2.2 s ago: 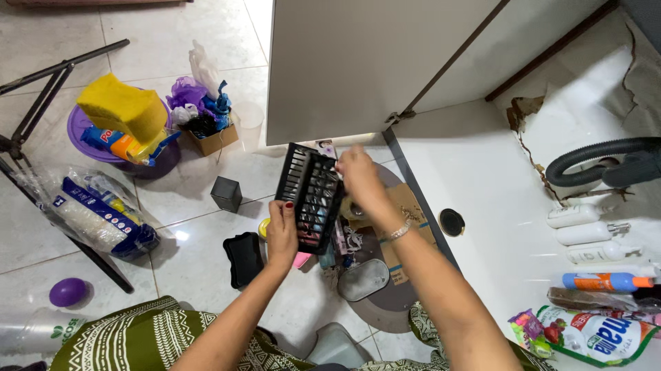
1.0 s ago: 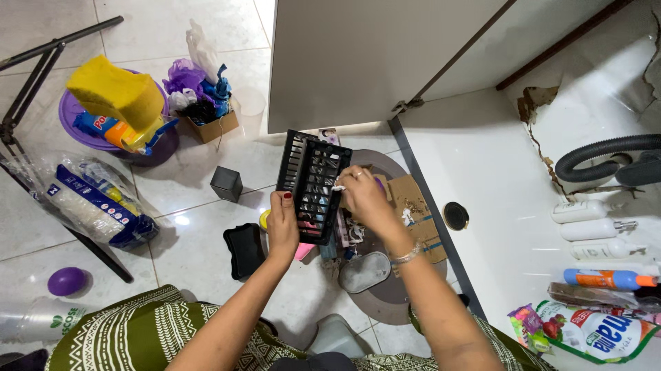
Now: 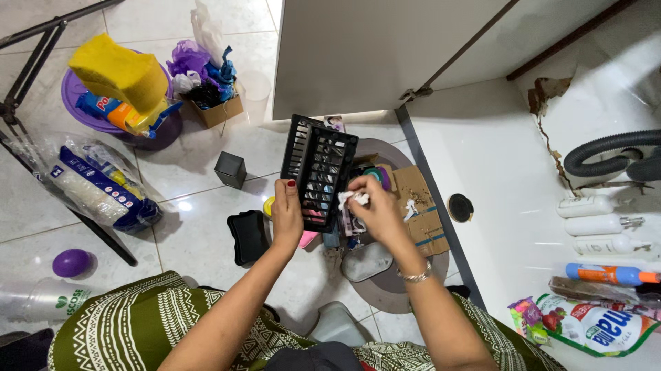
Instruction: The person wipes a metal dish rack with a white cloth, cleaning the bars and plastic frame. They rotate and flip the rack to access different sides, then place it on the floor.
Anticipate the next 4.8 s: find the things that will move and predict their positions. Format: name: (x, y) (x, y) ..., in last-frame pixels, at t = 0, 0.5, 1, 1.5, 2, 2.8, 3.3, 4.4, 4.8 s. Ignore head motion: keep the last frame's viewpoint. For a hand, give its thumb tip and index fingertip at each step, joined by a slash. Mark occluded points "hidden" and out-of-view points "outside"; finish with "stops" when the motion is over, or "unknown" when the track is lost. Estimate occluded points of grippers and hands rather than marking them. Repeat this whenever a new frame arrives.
black and metal dish rack: (318, 174) (315, 171) (319, 170) (304, 160) (299, 154) (311, 161) (314, 170) (316, 179) (321, 189)
small white cloth: (353, 199) (338, 203) (327, 210) (339, 209) (323, 206) (315, 207) (309, 207) (309, 199) (338, 195)
left hand: (290, 182)/(295, 189) (290, 183)/(295, 191) (291, 178)/(300, 183) (278, 166)/(291, 174) (266, 162)/(292, 160) (285, 174)/(302, 176) (282, 177)/(302, 180) (282, 181)/(303, 186) (314, 204)/(313, 198)
right hand: (350, 200)/(354, 188) (334, 218)/(331, 210) (328, 221)/(329, 216) (349, 213)/(338, 206) (319, 210)/(319, 200) (294, 212)/(292, 200) (308, 211)/(305, 201) (314, 201)/(310, 195) (348, 194)/(342, 187)

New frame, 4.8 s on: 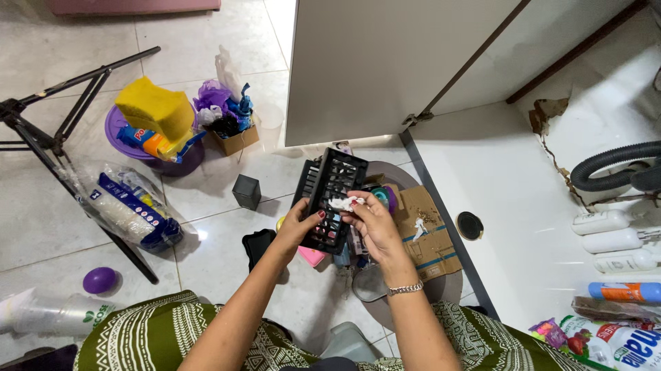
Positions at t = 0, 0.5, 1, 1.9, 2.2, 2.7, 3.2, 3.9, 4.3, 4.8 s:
black and metal dish rack: (329, 199) (329, 197) (289, 183) (256, 172) (289, 189) (336, 215) (340, 213) (346, 195) (337, 166) (305, 160)
small white cloth: (345, 203) (352, 207) (348, 212) (354, 224) (401, 218) (416, 226) (431, 234) hidden hidden (360, 250)
left hand: (322, 212)/(322, 207) (310, 204)/(317, 202) (263, 182)/(269, 173) (185, 171)/(207, 181) (199, 178)/(222, 182) (241, 185)/(256, 194) (245, 175)/(265, 189) (231, 172)/(266, 181) (339, 239)/(327, 211) (314, 210)/(304, 205)
right hand: (354, 202)/(348, 196) (365, 207)/(359, 201) (351, 215)/(352, 209) (360, 223)/(356, 219) (401, 212)/(395, 208) (408, 215)/(413, 231) (445, 211)/(424, 218) (412, 220)/(405, 223) (382, 227)/(374, 229) (357, 238)/(349, 226)

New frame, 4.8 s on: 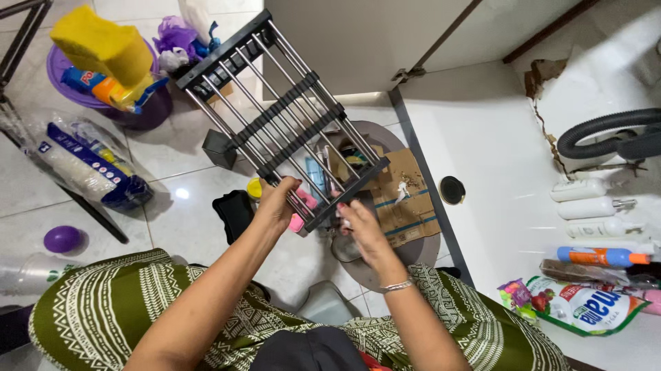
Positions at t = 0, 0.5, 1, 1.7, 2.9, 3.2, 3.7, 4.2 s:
black and metal dish rack: (284, 126) (274, 128) (312, 150) (405, 150) (442, 126) (451, 128) (460, 128) (460, 128)
small white cloth: (345, 222) (356, 214) hidden hidden hidden hidden hidden hidden
left hand: (296, 180)/(287, 176) (297, 188)/(277, 178) (313, 207)/(314, 200) (355, 180)/(364, 193) (278, 178)/(281, 174) (280, 176)/(281, 170) (298, 177)/(284, 148) (347, 151)/(335, 112)
right hand: (342, 208)/(334, 197) (360, 199)/(355, 197) (416, 191)/(380, 193) (416, 225)/(427, 202) (419, 152)/(423, 147) (425, 153)/(430, 146) (408, 184)/(412, 159) (400, 161)/(410, 130)

